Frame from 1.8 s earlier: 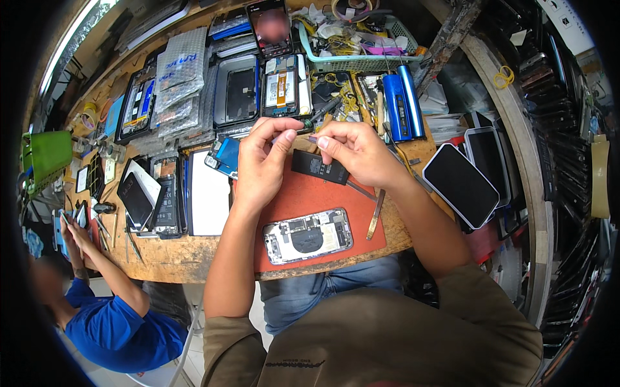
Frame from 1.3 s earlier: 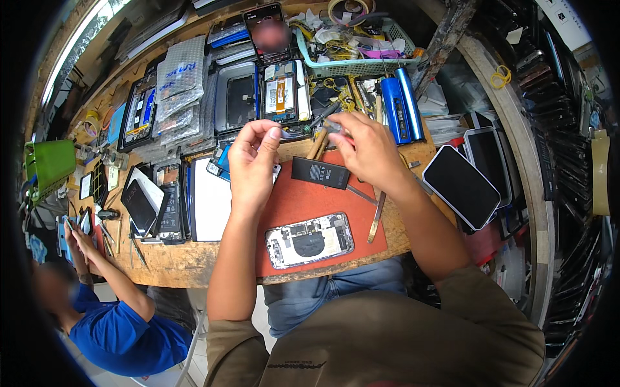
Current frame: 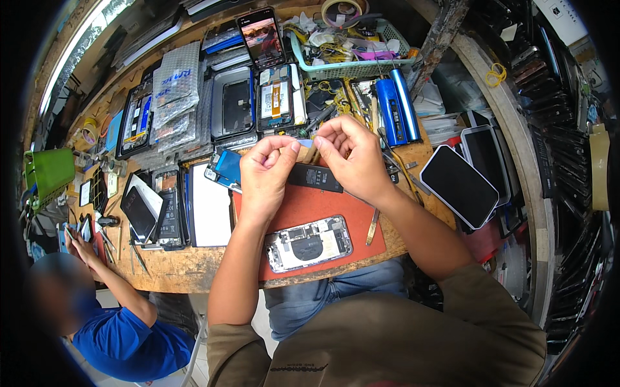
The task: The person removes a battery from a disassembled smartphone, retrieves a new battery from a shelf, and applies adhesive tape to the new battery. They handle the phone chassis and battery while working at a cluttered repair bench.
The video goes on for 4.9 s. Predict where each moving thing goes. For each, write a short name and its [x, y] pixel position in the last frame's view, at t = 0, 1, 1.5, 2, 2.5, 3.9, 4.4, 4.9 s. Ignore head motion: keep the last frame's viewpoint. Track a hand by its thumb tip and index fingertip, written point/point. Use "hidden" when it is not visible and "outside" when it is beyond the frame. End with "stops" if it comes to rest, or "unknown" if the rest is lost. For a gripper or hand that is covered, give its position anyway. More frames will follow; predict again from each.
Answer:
left hand: [297, 145]/[295, 144] [299, 148]/[295, 146] [300, 149]/[296, 146] [302, 149]/[298, 146] [305, 153]/[302, 148] [302, 151]/[299, 146] [303, 154]/[298, 149] [307, 155]/[305, 149]
right hand: [317, 140]/[318, 136] [310, 149]/[305, 141] [310, 149]/[305, 142] [312, 145]/[303, 142] [313, 142]/[309, 151] stops

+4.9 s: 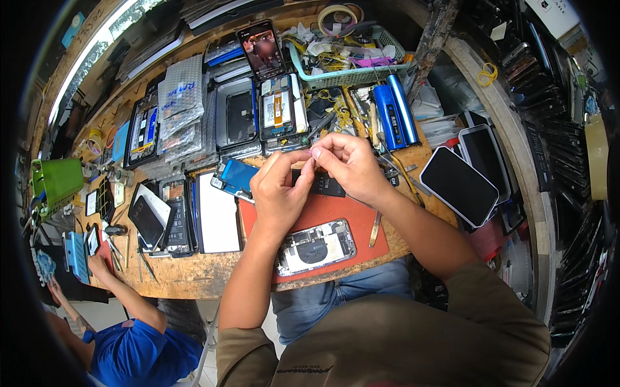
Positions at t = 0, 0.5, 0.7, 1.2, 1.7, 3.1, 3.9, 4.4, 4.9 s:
left hand: [309, 162]/[307, 156] [307, 159]/[303, 150] [309, 161]/[306, 151] [305, 159]/[303, 152] [306, 159]/[303, 154] [305, 157]/[305, 154] [296, 152]/[300, 151] [301, 157]/[304, 157] [300, 157]/[304, 159]

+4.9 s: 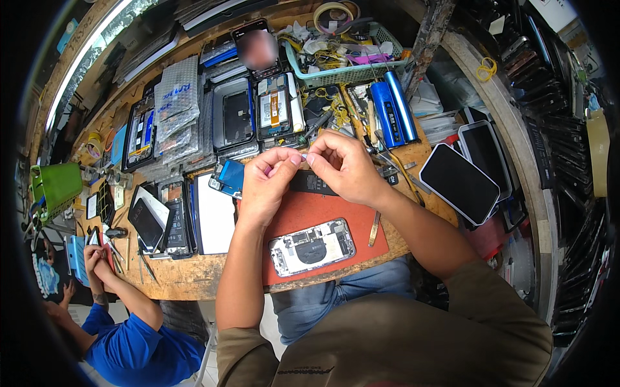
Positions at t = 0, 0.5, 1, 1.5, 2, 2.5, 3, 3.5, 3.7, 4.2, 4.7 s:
adhesive tape strip with pink backing: [304, 157] [300, 158] [299, 154] [302, 152] [285, 147] [258, 241] [286, 263] [290, 260] [290, 262] [289, 260] [292, 265]
left hand: [297, 157]/[302, 158] [297, 159]/[300, 160] [296, 157]/[296, 157] [294, 155]/[295, 157] [277, 148]/[274, 150] [250, 251]/[249, 244] [276, 273]/[278, 270] [281, 272]/[283, 266] [281, 273]/[283, 267] [280, 272]/[283, 267] [283, 274]/[287, 269]
right hand: [309, 158]/[313, 159] [308, 158]/[312, 157] [306, 160]/[307, 155] [313, 147]/[314, 148] [335, 119]/[336, 117] [333, 123]/[333, 114] [326, 130]/[326, 127] [323, 135]/[323, 131] [323, 136]/[323, 133] [319, 138]/[319, 133] [319, 140]/[318, 136]

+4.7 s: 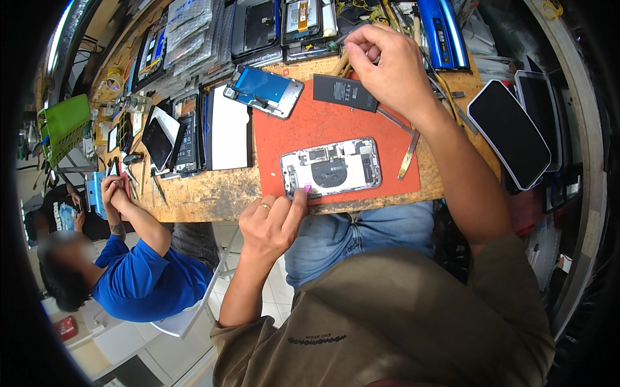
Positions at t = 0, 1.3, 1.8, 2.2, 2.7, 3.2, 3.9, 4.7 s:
red-handled cutters: hidden [388, 54] [388, 54] [388, 54] [383, 49] [468, 93] [364, 261] [335, 192]
right hand: [352, 46]/[352, 42] [316, 182]/[304, 145] [319, 103]/[317, 90] [382, 87]/[387, 80] [396, 50]/[401, 49] [462, 77]/[432, 66] [380, 246]/[366, 241] [343, 193]/[347, 178]

